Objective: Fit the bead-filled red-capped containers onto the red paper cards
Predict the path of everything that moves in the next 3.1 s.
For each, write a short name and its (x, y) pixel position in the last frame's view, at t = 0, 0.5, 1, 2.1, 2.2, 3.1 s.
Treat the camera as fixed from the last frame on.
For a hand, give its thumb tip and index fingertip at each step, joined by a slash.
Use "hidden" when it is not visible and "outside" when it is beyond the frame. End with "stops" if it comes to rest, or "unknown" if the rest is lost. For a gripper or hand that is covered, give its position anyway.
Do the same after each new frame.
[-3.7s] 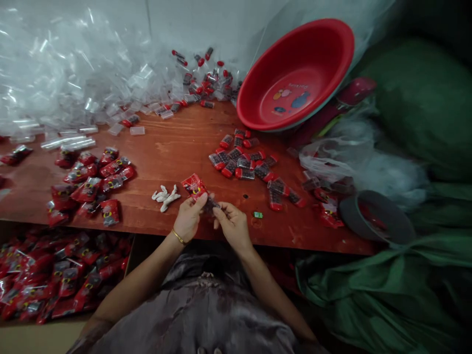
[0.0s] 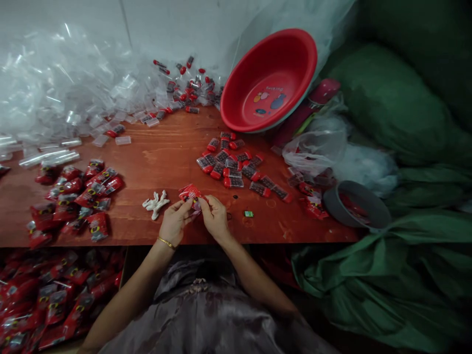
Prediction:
bead-filled red-capped container: (234, 182) (229, 190) (218, 199) (224, 194) (223, 194) (219, 206)
left hand: (196, 200)/(192, 202) (192, 197)/(187, 203) (196, 211)/(196, 214) (187, 210)/(186, 213) stops
right hand: (200, 199)/(196, 207) (230, 195)/(230, 185) (209, 201)/(210, 183) (224, 200)/(211, 198) (226, 197)/(214, 193) (217, 209)/(219, 208)

